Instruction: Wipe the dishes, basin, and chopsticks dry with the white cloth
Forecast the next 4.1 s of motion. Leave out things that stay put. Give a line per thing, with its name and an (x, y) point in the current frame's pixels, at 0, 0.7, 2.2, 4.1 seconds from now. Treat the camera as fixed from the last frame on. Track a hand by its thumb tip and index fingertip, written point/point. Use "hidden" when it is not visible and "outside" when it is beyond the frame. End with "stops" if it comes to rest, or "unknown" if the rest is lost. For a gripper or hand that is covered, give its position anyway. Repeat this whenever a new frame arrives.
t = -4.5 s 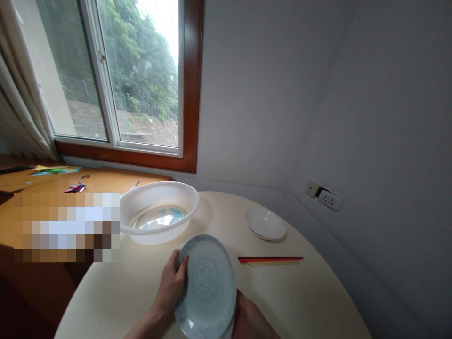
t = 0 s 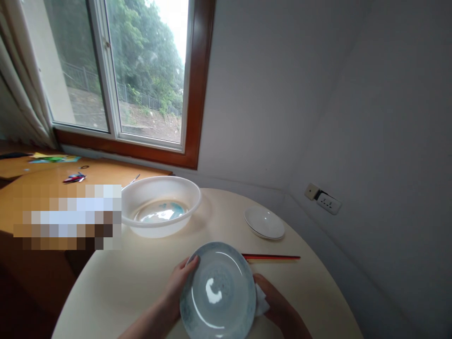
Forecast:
blue patterned plate: (218, 290) (215, 288) (219, 232) (216, 224)
white cloth: (261, 301) (259, 297) (225, 270) hidden
left hand: (202, 257)/(205, 259) (197, 256)/(205, 258) (190, 252)/(194, 255) (188, 253)/(189, 256)
right hand: (241, 281)/(243, 291) (246, 269)/(245, 285) (223, 247)/(224, 253) unknown

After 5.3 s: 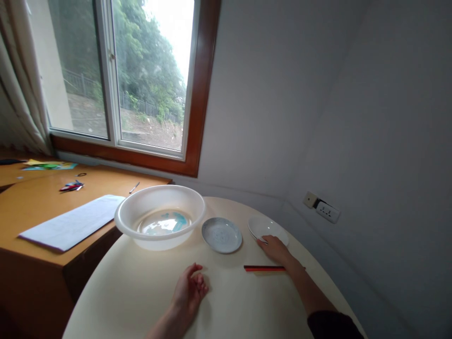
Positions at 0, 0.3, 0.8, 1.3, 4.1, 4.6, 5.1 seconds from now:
white cloth: hidden hidden hidden (276, 229) (223, 297) (223, 292) (227, 292)
white shallow bowl: (269, 231) (268, 232) (266, 232) (274, 222) hidden (221, 274) (218, 280)
right hand: (258, 238)/(259, 243) (258, 239)/(261, 246) (263, 235)/(264, 239) (283, 222)/(283, 229) (222, 309)/(209, 306) (217, 310)/(211, 299) (221, 313)/(218, 303)

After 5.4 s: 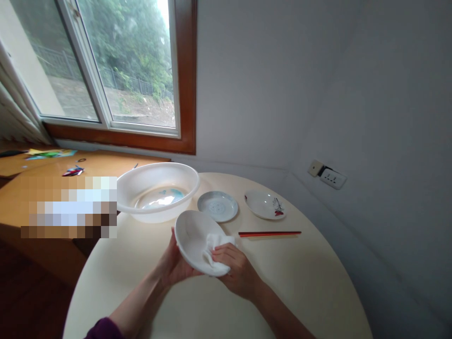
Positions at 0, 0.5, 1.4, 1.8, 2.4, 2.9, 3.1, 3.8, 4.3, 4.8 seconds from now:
left hand: (180, 231)/(210, 234) (175, 237)/(199, 233) (184, 251)/(205, 241) (177, 237)/(200, 235) (182, 239)/(208, 238) (196, 252)/(193, 224) (181, 239)/(196, 233) (185, 237)/(207, 233) (198, 252)/(194, 224) (182, 238)/(200, 234)

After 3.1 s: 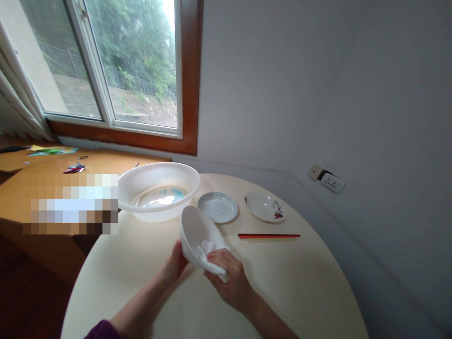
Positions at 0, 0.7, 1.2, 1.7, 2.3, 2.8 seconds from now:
white cloth: (211, 255) (215, 252) (213, 255) (214, 251) (220, 253) (231, 242)
left hand: (182, 238)/(196, 232) (185, 237)/(207, 233) (198, 251)/(194, 223) (182, 237)/(200, 234) (180, 225)/(199, 224) (182, 231)/(187, 224)
right hand: (206, 272)/(204, 266) (208, 268)/(206, 265) (210, 266)/(204, 263) (211, 268)/(206, 263) (220, 258)/(215, 266) (232, 254)/(223, 243)

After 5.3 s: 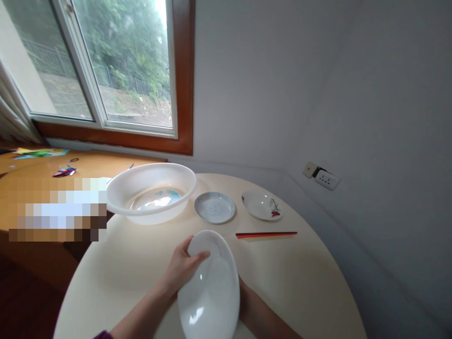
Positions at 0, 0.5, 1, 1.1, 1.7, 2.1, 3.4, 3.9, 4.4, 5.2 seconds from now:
white cloth: hidden hidden hidden hidden hidden hidden (236, 272) (221, 238) (214, 232) (213, 232)
white shallow bowl: (209, 285) (205, 269) (201, 263) (201, 264) (206, 271) (208, 269) (214, 238) (229, 203) (220, 202) (215, 205)
left hand: (209, 250)/(206, 244) (196, 238)/(191, 239) (192, 236)/(187, 236) (194, 237)/(189, 236) (198, 241)/(195, 240) (195, 237)/(194, 236) (177, 227)/(181, 228) (180, 232)/(182, 234) stops

